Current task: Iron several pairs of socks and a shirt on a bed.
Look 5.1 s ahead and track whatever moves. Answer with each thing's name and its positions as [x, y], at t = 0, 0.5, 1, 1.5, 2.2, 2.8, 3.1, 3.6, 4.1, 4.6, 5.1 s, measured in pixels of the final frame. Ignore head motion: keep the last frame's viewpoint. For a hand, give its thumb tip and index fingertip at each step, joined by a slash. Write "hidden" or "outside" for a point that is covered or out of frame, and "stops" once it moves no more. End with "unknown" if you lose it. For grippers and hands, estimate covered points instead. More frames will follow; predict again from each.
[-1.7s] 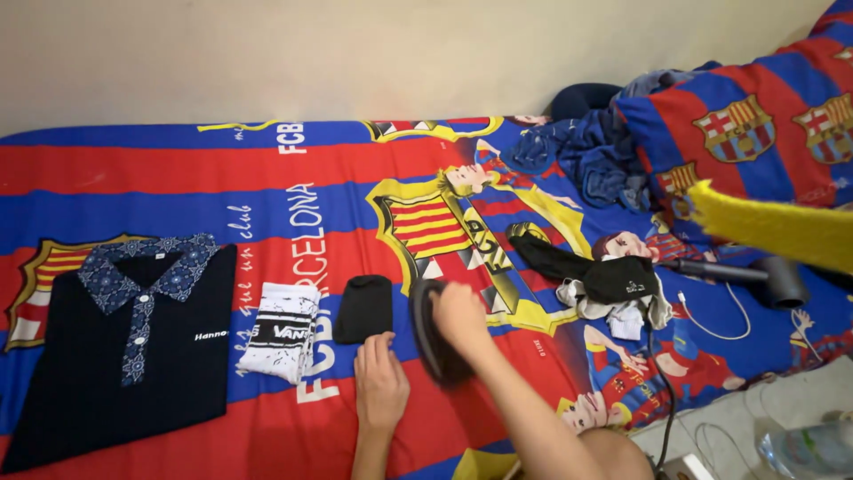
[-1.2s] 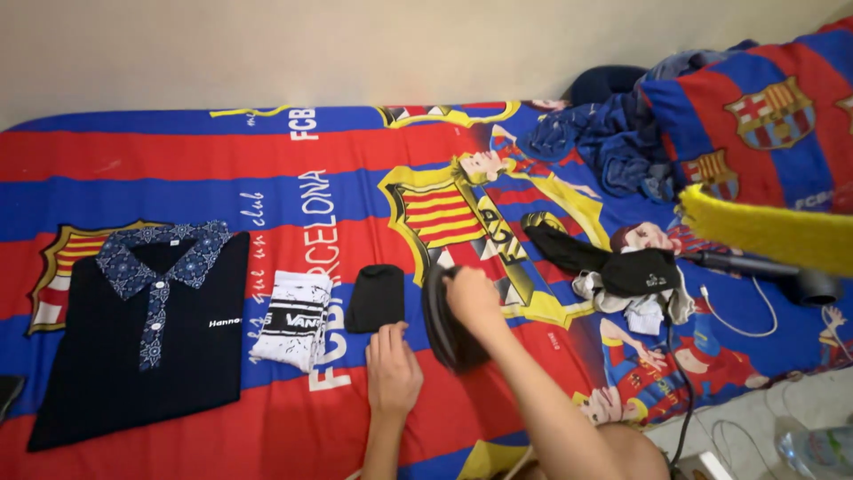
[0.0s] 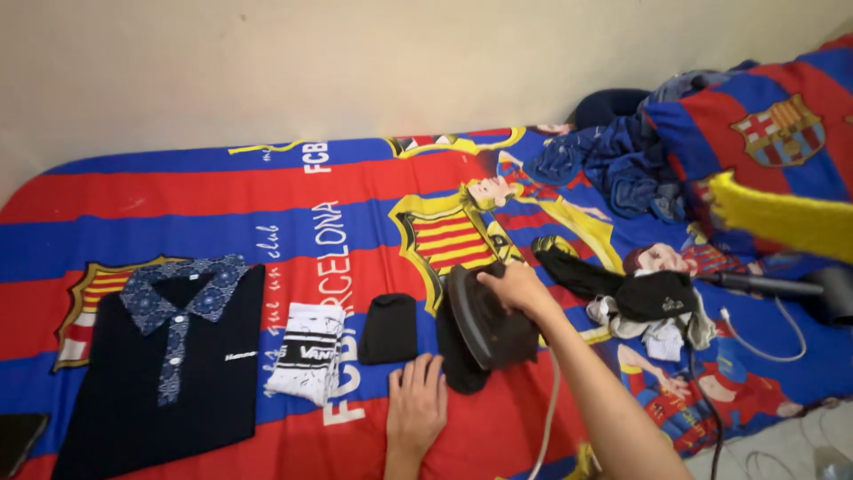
black clothes iron: [488, 317] [483, 327] [487, 322] [553, 311] [568, 311] stops
short black ankle sock: [456, 357] [456, 357] [456, 357] [456, 357] [475, 329] [472, 303] [415, 256] [330, 279] stops
short black ankle sock with logo: [656, 296] [656, 296] [656, 296] [656, 296] [656, 296] [656, 296] [656, 296] [656, 296] [656, 296] [653, 302] [572, 261]
left hand: [441, 374]/[435, 354] [446, 387]/[450, 364] [447, 385]/[450, 366] [454, 389]/[455, 361] [446, 338]/[439, 327] [465, 334]/[464, 317] [392, 254]/[388, 258] [312, 271]/[299, 266] [421, 295]/[415, 281] [464, 355]/[451, 324] [480, 333]/[478, 312]
right hand: [477, 276]/[499, 295] [469, 301]/[487, 295] [469, 313]/[487, 300] [538, 279]/[564, 281] [466, 329]/[472, 321] [496, 344]/[496, 331] [498, 353]/[501, 342] [493, 345]/[497, 338] [496, 330]/[499, 317] [660, 306]/[660, 289] [598, 239]/[595, 233]

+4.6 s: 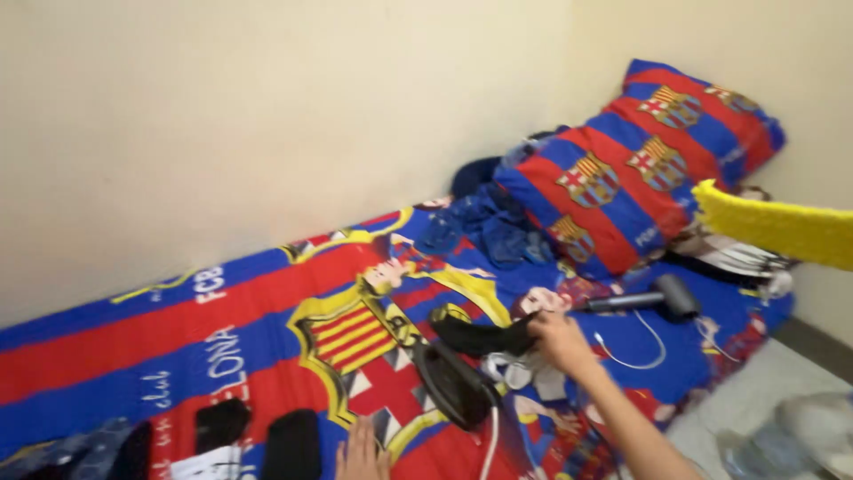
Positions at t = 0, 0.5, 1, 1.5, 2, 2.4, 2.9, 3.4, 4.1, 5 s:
short black ankle sock with logo: [522, 335] [422, 330] [340, 418] [352, 434] [356, 419] [353, 425] [357, 432] [352, 452] [347, 479] [339, 455]
left hand: [381, 443]/[360, 414] [374, 421]/[372, 398] [350, 454]/[346, 448] [364, 470]/[356, 467] [355, 407]/[339, 402] [356, 418]/[335, 426] [344, 437]/[343, 427] [347, 459]/[344, 444] [327, 468]/[345, 457] [281, 467]/[288, 451]
right hand: [532, 336]/[527, 320] [441, 302]/[440, 296] [377, 456]/[369, 419] [353, 390]/[350, 361] [364, 402]/[367, 390] [374, 414]/[374, 402] [374, 429]/[370, 423] [373, 445]/[372, 440] [362, 462]/[351, 454] [396, 411]/[400, 404]

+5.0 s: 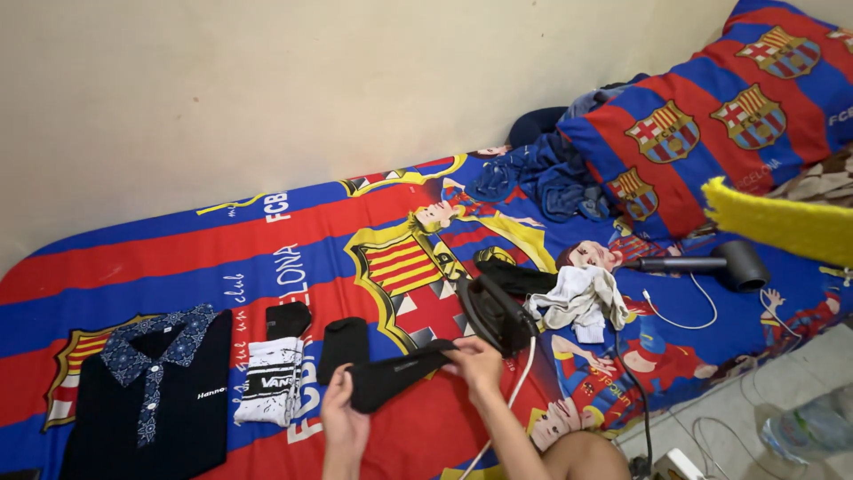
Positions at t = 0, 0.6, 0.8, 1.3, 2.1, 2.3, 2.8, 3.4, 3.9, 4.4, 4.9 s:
black clothes iron: [494, 313] [494, 313] [494, 313] [487, 321] [433, 351] [435, 340] [429, 345] [427, 360] [424, 355] [428, 340] [426, 342]
short black ankle sock with logo: [396, 375] [400, 358] [411, 347] [409, 358] [391, 367] stops
left hand: [345, 375]/[351, 364] [366, 347]/[371, 341] [375, 329]/[382, 316] [421, 387]/[412, 371] [400, 400]/[396, 389] [400, 401]/[400, 384] [401, 402]/[400, 384] [402, 399]/[398, 388] [399, 402]/[399, 388] stops
right hand: [447, 350]/[451, 345] [446, 391]/[449, 395] [435, 400]/[439, 390] [475, 295]/[501, 274] [414, 344]/[431, 324] [410, 336]/[433, 320] [402, 327]/[438, 325] [405, 335]/[439, 330] [401, 342]/[431, 336] [398, 325]/[431, 325] [398, 321]/[431, 324]

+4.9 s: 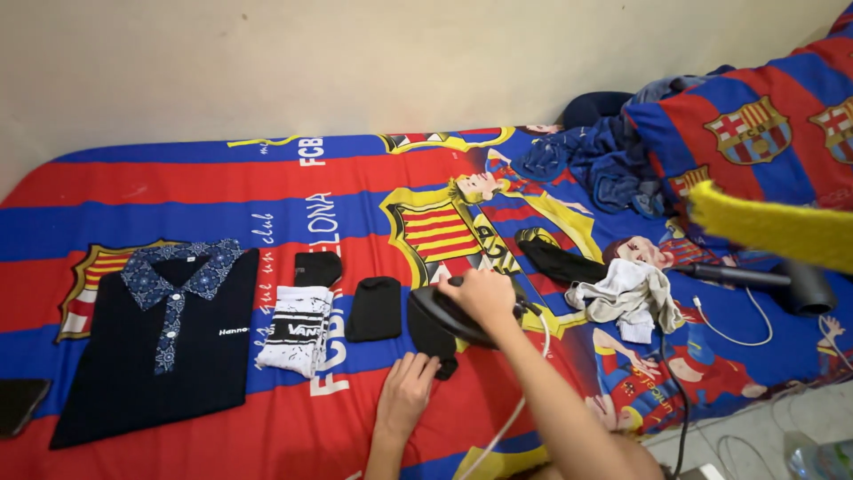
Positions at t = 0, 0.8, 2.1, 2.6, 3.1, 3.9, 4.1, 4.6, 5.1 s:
black clothes iron: [460, 313] [531, 307] [465, 307] [453, 314] [453, 280] [531, 312] [537, 309] stops
short black ankle sock with logo: [429, 335] [429, 335] [429, 335] [429, 335] [429, 335] [437, 333] [445, 322] [416, 316] [325, 269]
left hand: [433, 374]/[435, 359] [431, 322]/[429, 311] [438, 370]/[437, 349] [438, 367]/[436, 347] [434, 364]/[430, 339] [443, 378]/[445, 359] [432, 313]/[430, 304] [408, 302]/[406, 290] [312, 273]/[310, 256]
right hand: [435, 287]/[467, 295] [505, 269]/[536, 289] [432, 287]/[464, 283] [437, 305]/[470, 295] [439, 246]/[474, 258] [507, 273]/[539, 291] stops

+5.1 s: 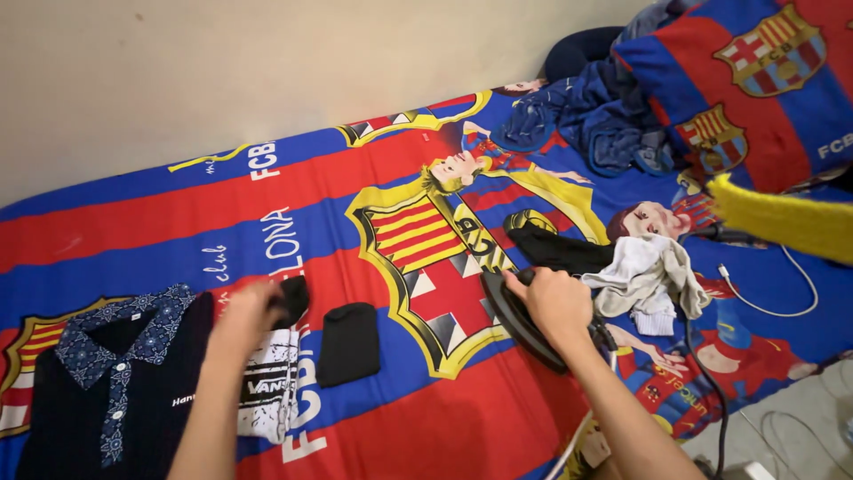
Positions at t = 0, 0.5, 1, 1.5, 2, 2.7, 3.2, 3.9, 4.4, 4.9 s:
black clothes iron: [533, 317] [530, 319] [532, 317] [539, 317] [548, 344] stops
short black ankle sock with logo: [288, 300] [279, 293] [286, 303] [271, 312] stops
longer black sock: [561, 251] [561, 251] [561, 251] [561, 251] [546, 258] [469, 313] [436, 391] [441, 371] [437, 379] [430, 387]
left hand: [279, 303]/[274, 284] [261, 301]/[262, 278] [278, 297]/[278, 293] [314, 298]/[305, 269] [447, 371]/[435, 345] [393, 334]/[429, 320] [406, 363]/[414, 335] [442, 374]/[430, 356] [445, 388]/[434, 372] [433, 397]/[423, 383]
right hand: [502, 275]/[540, 287] [504, 278]/[544, 290] [504, 276]/[547, 290] [507, 273]/[546, 294] [563, 254]/[574, 237] [487, 282]/[476, 273] [420, 377]/[428, 358] [457, 387]/[460, 359] [457, 387]/[457, 365] [459, 393]/[459, 377]

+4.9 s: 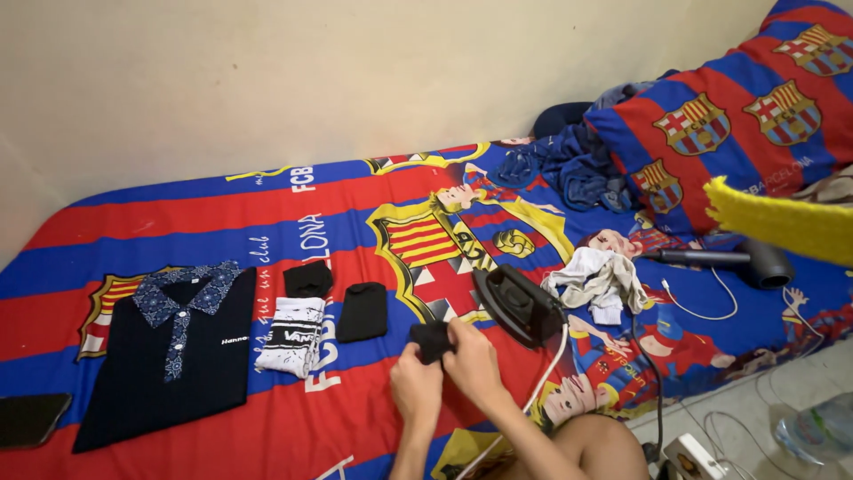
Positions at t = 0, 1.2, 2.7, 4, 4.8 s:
longer black sock: [429, 340] [432, 349] [438, 340] [404, 328] [434, 323]
left hand: [430, 354]/[422, 344] [424, 371]/[412, 352] [422, 334]/[420, 327] [388, 263]/[389, 258] [418, 279]/[393, 263]
right hand: [451, 349]/[452, 336] [452, 359]/[450, 336] [426, 343]/[424, 310] [430, 377]/[418, 336] [487, 292]/[508, 280]

